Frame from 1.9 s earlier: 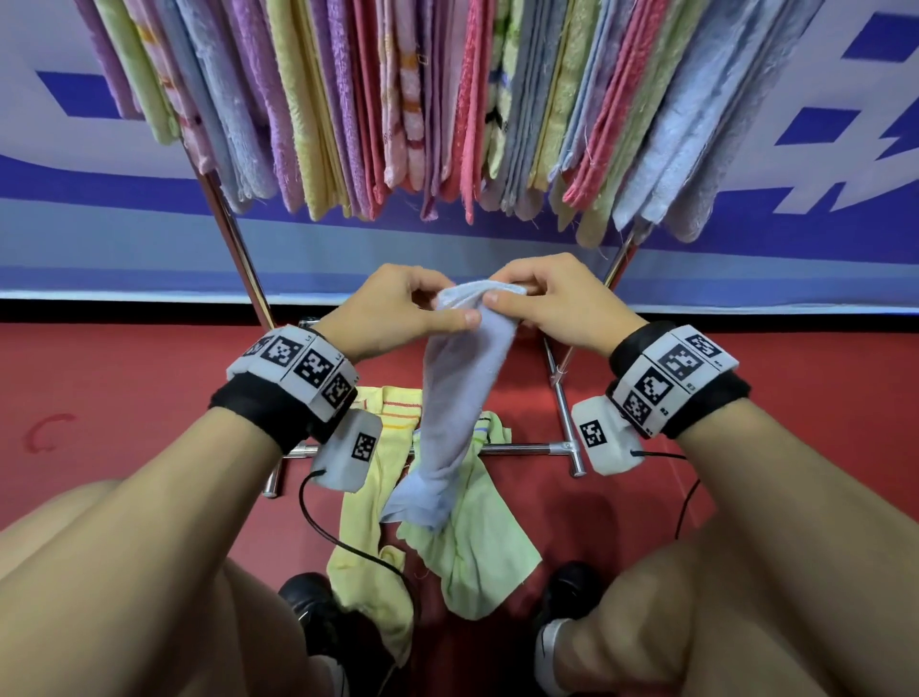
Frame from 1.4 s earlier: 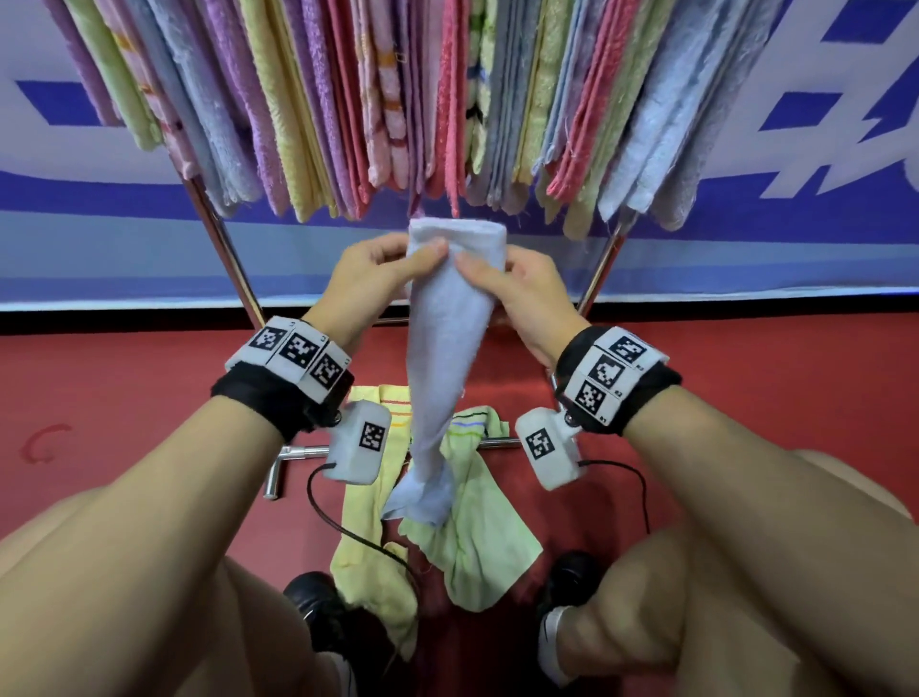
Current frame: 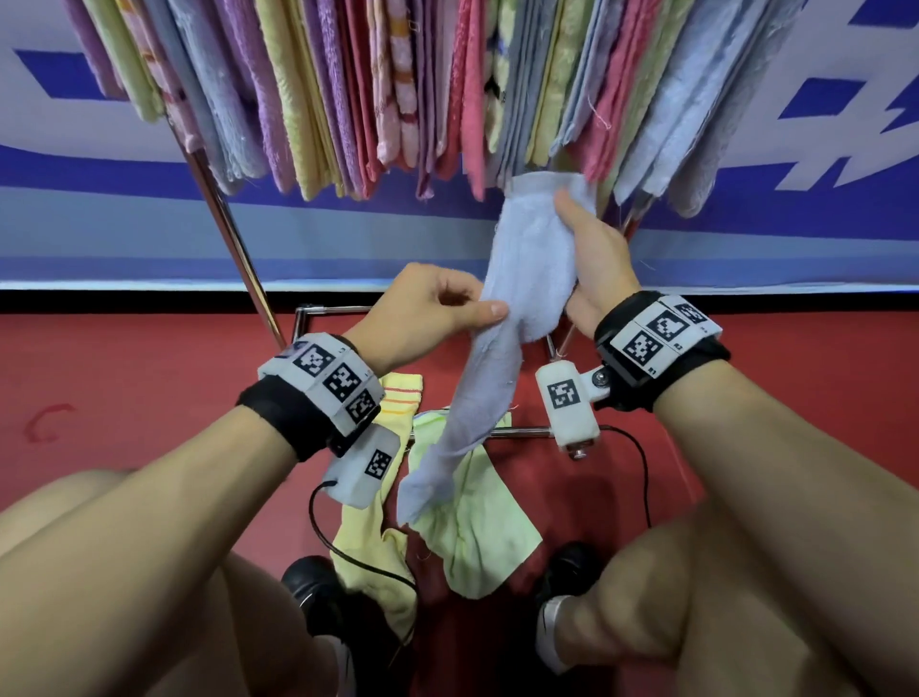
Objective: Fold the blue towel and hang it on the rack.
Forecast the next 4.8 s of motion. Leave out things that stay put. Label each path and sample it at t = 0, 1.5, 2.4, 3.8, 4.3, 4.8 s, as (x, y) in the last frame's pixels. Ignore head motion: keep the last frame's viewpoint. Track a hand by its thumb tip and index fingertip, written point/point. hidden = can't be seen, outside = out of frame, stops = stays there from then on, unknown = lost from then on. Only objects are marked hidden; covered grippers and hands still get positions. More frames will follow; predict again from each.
light blue towel: (503, 323) (490, 326) (461, 337) (480, 321) (475, 341) (472, 331)
left hand: (498, 310)/(477, 325) (483, 311)/(484, 299) (469, 302)/(431, 305) (470, 278)/(469, 280) (481, 264)/(463, 264) (473, 293)/(447, 297)
right hand: (554, 195)/(533, 215) (516, 207)/(511, 205) (488, 267)/(497, 244) (491, 248)/(511, 222) (519, 231)/(469, 265) (488, 257)/(482, 257)

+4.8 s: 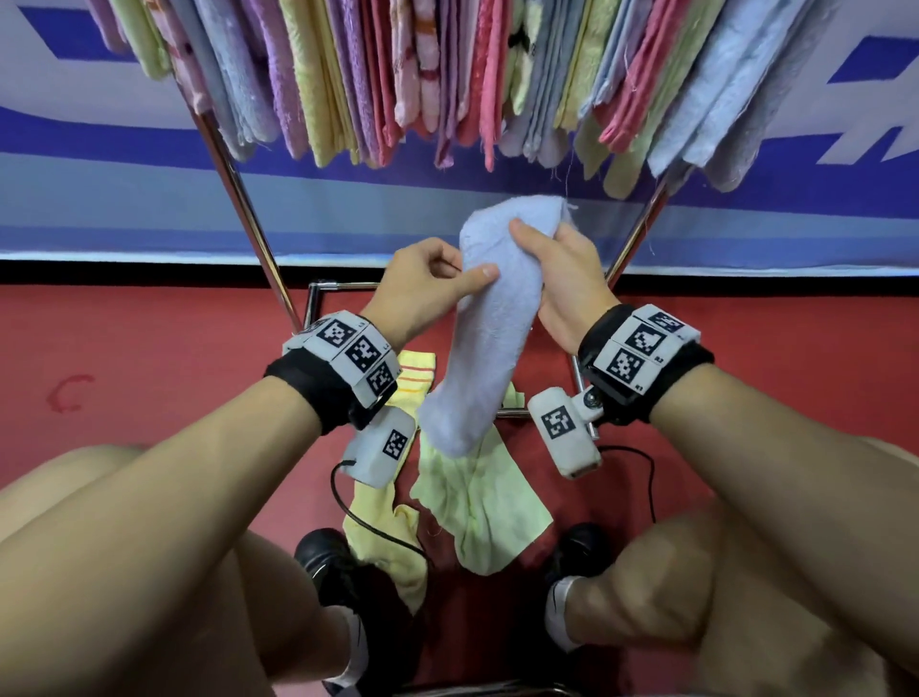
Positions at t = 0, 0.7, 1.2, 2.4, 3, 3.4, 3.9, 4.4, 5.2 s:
light blue towel: (491, 309) (506, 280) (506, 293) (503, 289) outside hidden outside outside outside
left hand: (493, 269)/(466, 272) (483, 263)/(482, 273) (496, 263)/(477, 248) (468, 190)/(436, 228) outside unknown
right hand: (510, 230)/(503, 230) (520, 209)/(529, 200) (525, 212)/(530, 197) (487, 249)/(480, 254) outside unknown

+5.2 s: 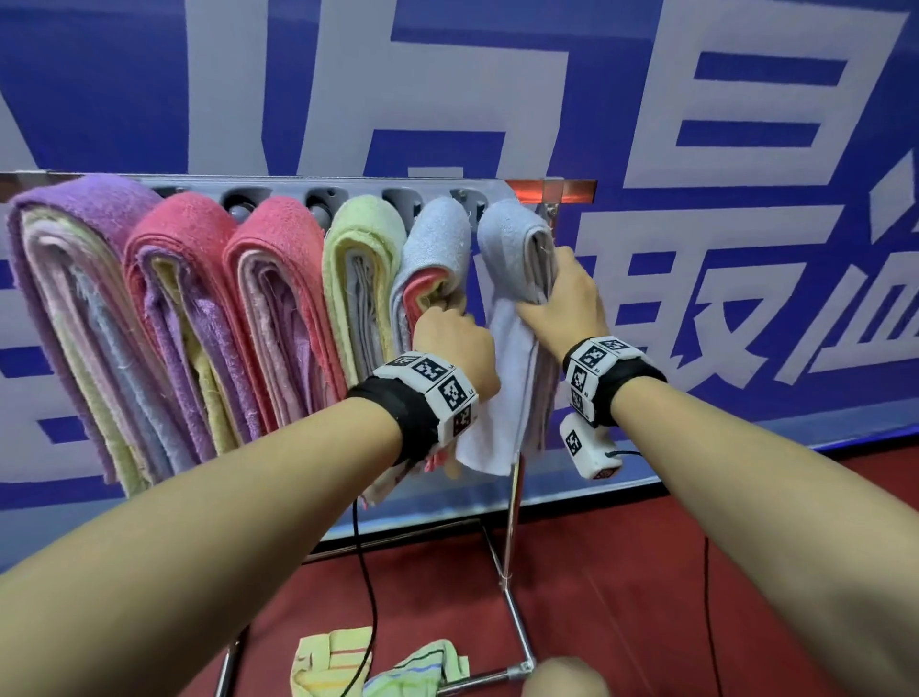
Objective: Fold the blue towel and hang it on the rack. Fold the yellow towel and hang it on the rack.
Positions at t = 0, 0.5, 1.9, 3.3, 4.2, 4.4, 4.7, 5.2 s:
light blue towel: (511, 309) (507, 312) hidden (484, 431) stops
pale yellow-green towel with black, blue and green stripes: (419, 673) (419, 673) outside outside (335, 678) (338, 663) (358, 649) outside
left hand: (494, 354)/(482, 339) (483, 375)/(480, 344) (331, 696)/(317, 668) (357, 604)/(326, 628) (368, 557)/(360, 553) (370, 555)/(357, 565) (368, 554)/(360, 564) (380, 552)/(385, 552)
right hand: (520, 300)/(541, 274) (517, 335)/(542, 302) outside/(387, 696) (445, 568)/(447, 568) (355, 575)/(357, 554) (379, 536)/(381, 550) (414, 500)/(418, 526) (378, 574)/(382, 545)

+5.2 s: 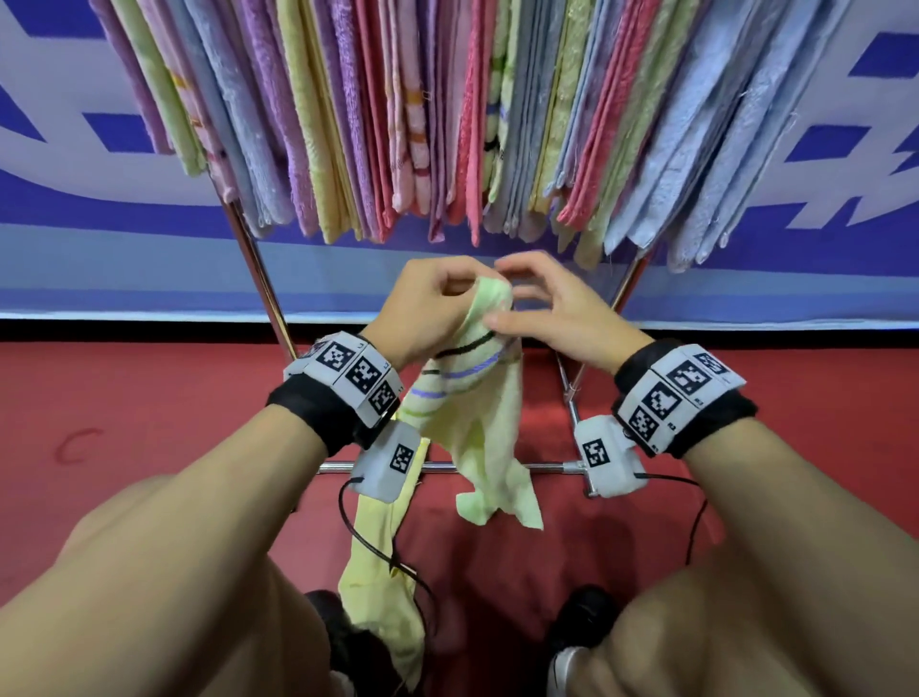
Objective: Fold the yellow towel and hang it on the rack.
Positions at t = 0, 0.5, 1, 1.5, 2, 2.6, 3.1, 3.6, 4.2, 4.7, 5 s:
pale yellow-green towel with black, blue and green stripes: (478, 400) (499, 388) (489, 403) (484, 404) (475, 408) (496, 401) (493, 407) (494, 409) (476, 413) (478, 403) (482, 399)
left hand: (493, 294)/(501, 293) (496, 328)/(468, 332) (477, 334)/(467, 331) (465, 337)/(454, 336) (470, 336)/(441, 319) (465, 315)/(462, 310) (466, 336)/(468, 321) (492, 323)/(482, 329) (452, 321)/(434, 324) (430, 322)/(442, 295) (413, 325)/(470, 316)
right hand: (490, 317)/(493, 290) (489, 322)/(510, 317) (492, 322)/(521, 315) (488, 332)/(511, 324) (491, 329)/(511, 323) (495, 305)/(504, 306) (490, 312)/(500, 309) (484, 315)/(517, 326) (507, 327)/(509, 321) (523, 311)/(523, 301) (512, 283)/(526, 279)

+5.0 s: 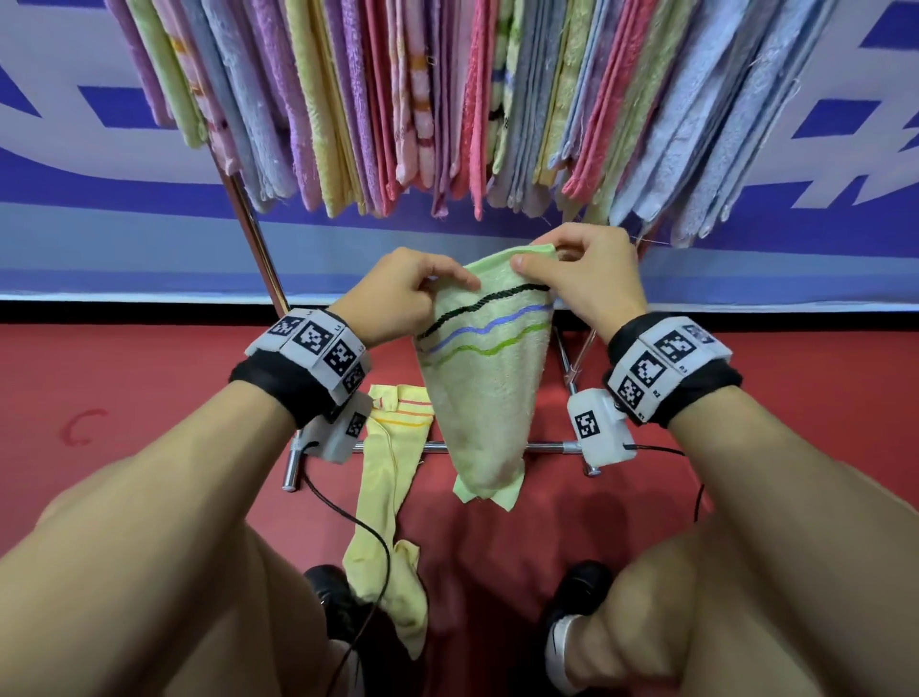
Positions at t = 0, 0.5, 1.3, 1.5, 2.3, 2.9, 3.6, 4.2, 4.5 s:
pale yellow-green towel with black, blue and green stripes: (485, 374) (479, 347) (486, 367) (509, 358) (517, 314) (527, 311) (538, 323) (479, 348) (513, 322)
left hand: (417, 300)/(473, 291) (479, 204)/(487, 207) (501, 220)/(505, 233) (504, 246)/(493, 236) (504, 290)/(493, 289) (520, 308)/(488, 301) (527, 329)/(533, 318) (486, 253)/(471, 259) (513, 317)/(507, 322)
right hand: (515, 258)/(529, 253) (471, 257)/(476, 242) (504, 217)/(500, 219) (533, 198)/(533, 219) (538, 211)/(537, 217) (532, 233)/(528, 223) (554, 222)/(553, 220) (502, 297)/(482, 306) (547, 257)/(526, 264)

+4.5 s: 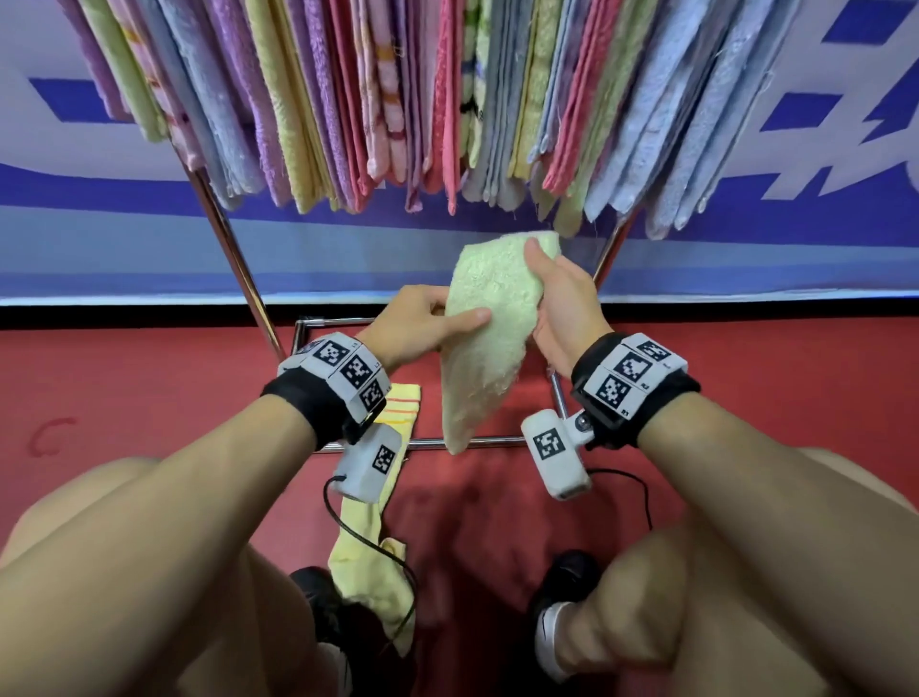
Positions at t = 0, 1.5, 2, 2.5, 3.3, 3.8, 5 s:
pale yellow-green towel with black, blue and green stripes: (491, 316) outside outside outside outside outside outside
left hand: (490, 311)/(484, 316) outside unknown
right hand: (522, 250)/(502, 257) outside outside outside outside outside outside

